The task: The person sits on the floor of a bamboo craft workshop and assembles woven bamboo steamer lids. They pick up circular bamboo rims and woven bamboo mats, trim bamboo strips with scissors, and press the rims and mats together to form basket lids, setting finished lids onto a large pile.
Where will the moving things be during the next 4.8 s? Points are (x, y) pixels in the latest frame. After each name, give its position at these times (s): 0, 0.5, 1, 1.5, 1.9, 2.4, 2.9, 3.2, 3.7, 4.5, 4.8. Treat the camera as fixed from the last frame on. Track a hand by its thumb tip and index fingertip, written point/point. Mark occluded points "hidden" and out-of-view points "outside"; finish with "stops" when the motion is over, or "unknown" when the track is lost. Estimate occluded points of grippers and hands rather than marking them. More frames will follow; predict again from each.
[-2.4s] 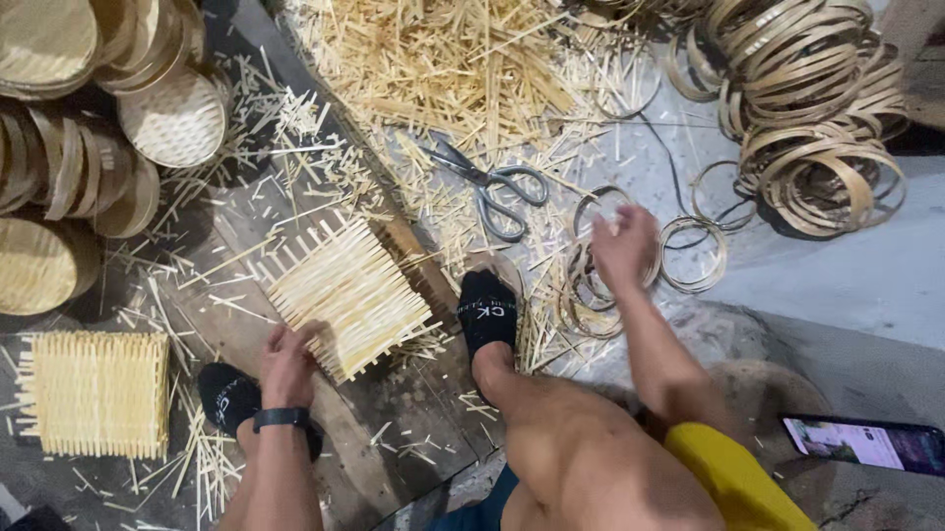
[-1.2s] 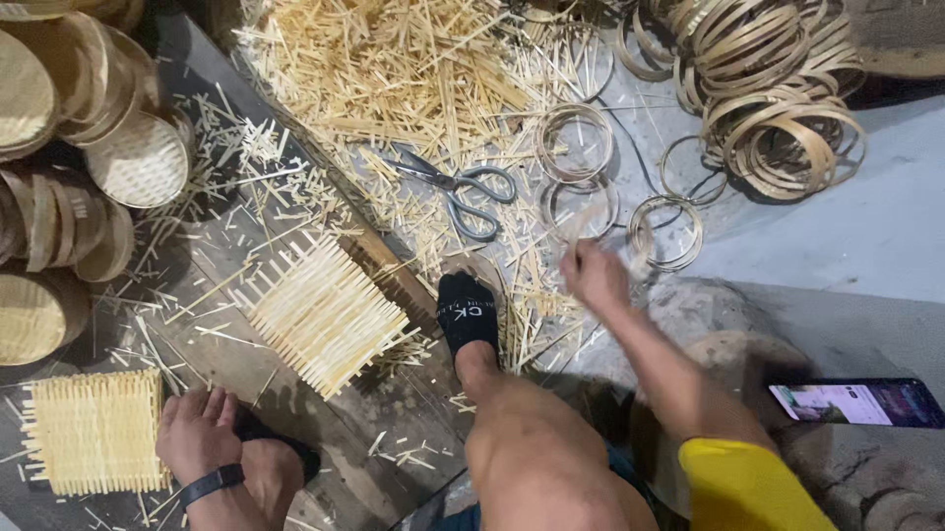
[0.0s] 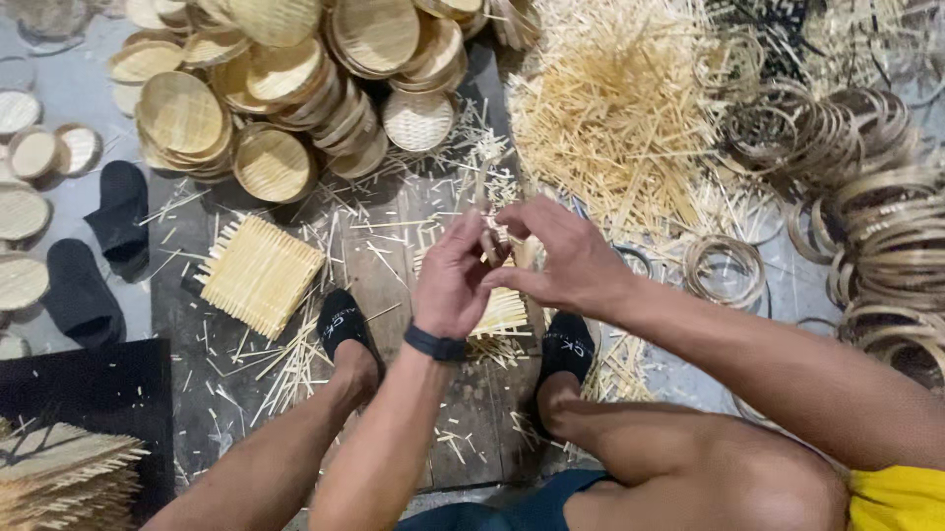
thin bamboo rim: (509, 236) (492, 281) (468, 235) (474, 261) (466, 274) (467, 298) (479, 291) (480, 287) (485, 291) (487, 294) (493, 297)
woven bamboo mat: (484, 295) (484, 295) (484, 295) (484, 295) (484, 295) (484, 295) (484, 295) (484, 295) (484, 295) (467, 273) (476, 273)
left hand: (469, 220)/(487, 214) (433, 167)/(466, 236) (416, 187)/(443, 206) (442, 211)/(433, 228) (419, 243)/(420, 246) (432, 293)/(428, 288) (442, 286)/(436, 280) (443, 285)/(436, 278) (449, 291)/(442, 284) (455, 286)/(452, 276) (481, 260)/(481, 255)
right hand: (497, 273)/(507, 223) (474, 254)/(470, 241) (489, 191)/(487, 188) (505, 204)/(532, 227) (506, 246)/(508, 246) (500, 278)/(502, 273) (510, 276)/(514, 270) (511, 271)/(516, 268) (515, 273)/(521, 269) (500, 299)/(508, 313) (489, 333)/(492, 349)

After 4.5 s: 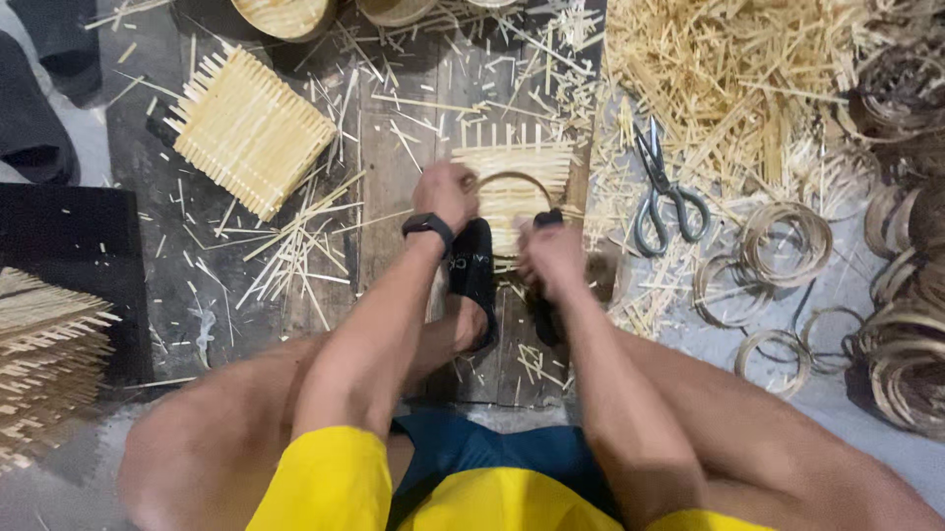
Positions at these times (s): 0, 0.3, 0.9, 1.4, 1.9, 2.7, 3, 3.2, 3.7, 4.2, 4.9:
thin bamboo rim: (511, 212) (516, 217) (520, 225) (503, 211) (492, 208) (495, 195) (498, 197) (514, 198) (523, 197) (532, 199) (527, 193)
woven bamboo mat: (511, 199) (519, 200) (520, 204) (512, 215) (519, 226) (530, 195) (526, 196) (540, 195) (556, 185) (562, 184) (557, 178)
metal scissors: (661, 190) (661, 190) (661, 190) (661, 190) (637, 193) (630, 216) (622, 258) (596, 253) (589, 214) (592, 207) (591, 204)
small brown block: (602, 271) (602, 271) (602, 271) (602, 271) (496, 209) (502, 191) (504, 192) (520, 195) (535, 195) (541, 194) (535, 189)
left hand: (477, 196)/(474, 182) (514, 173)/(515, 167) (512, 170)/(501, 180) (509, 187)/(503, 159) (491, 242)/(500, 225) (502, 210)/(504, 160) (490, 217)/(487, 166) (503, 222)/(503, 176) (508, 220)/(528, 176) (553, 222)/(543, 174) (534, 228)/(549, 197)
right hand: (524, 221)/(528, 238) (500, 253)/(500, 269) (535, 186)/(549, 209) (586, 165)/(601, 175) (631, 212)/(643, 205) (619, 247)/(637, 232) (595, 271)/(620, 269) (580, 263)/(594, 252) (598, 239)/(622, 223) (610, 226)/(630, 213) (611, 229)/(639, 210)

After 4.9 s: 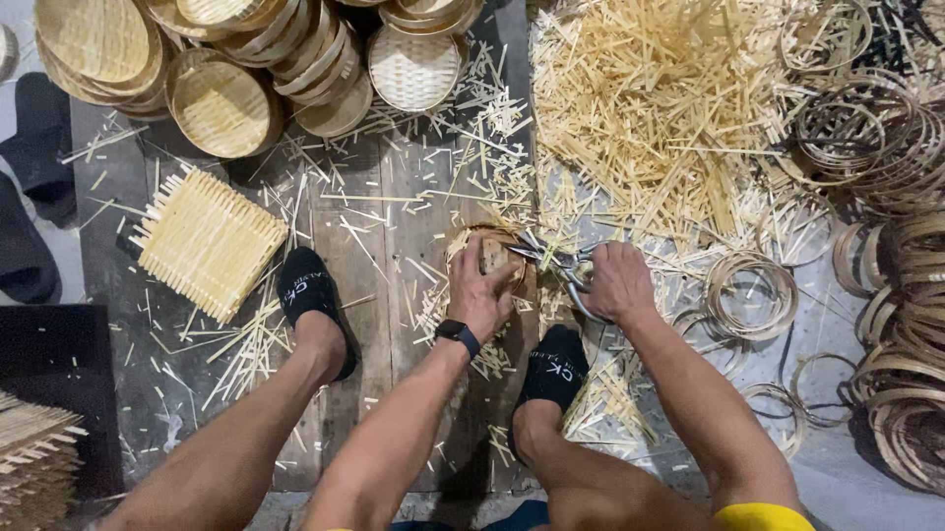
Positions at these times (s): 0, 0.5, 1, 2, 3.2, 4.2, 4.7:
thin bamboo rim: (490, 263) (488, 265) (490, 271) (497, 264) (486, 264) (497, 290) (490, 276)
woven bamboo mat: (490, 263) (488, 262) (490, 266) (504, 265) (488, 265) (497, 293) (490, 279)
metal scissors: (558, 265) (561, 269) (568, 269) (561, 259) (674, 350) (613, 242) (613, 242)
small brown block: (495, 260) (489, 265) (492, 271) (489, 257) (483, 262) (497, 283) (497, 283)
left hand: (501, 296)/(512, 265) (493, 300)/(503, 261) (493, 291)/(502, 259) (505, 290)/(509, 258) (503, 289)/(459, 240) (490, 249)/(489, 242) (468, 299)/(473, 292)
right hand: (585, 287)/(610, 265) (584, 274)/(599, 276) (583, 285)/(606, 268) (580, 272)/(601, 254) (646, 355)/(666, 354) (521, 279)/(524, 273) (515, 290)/(517, 296)

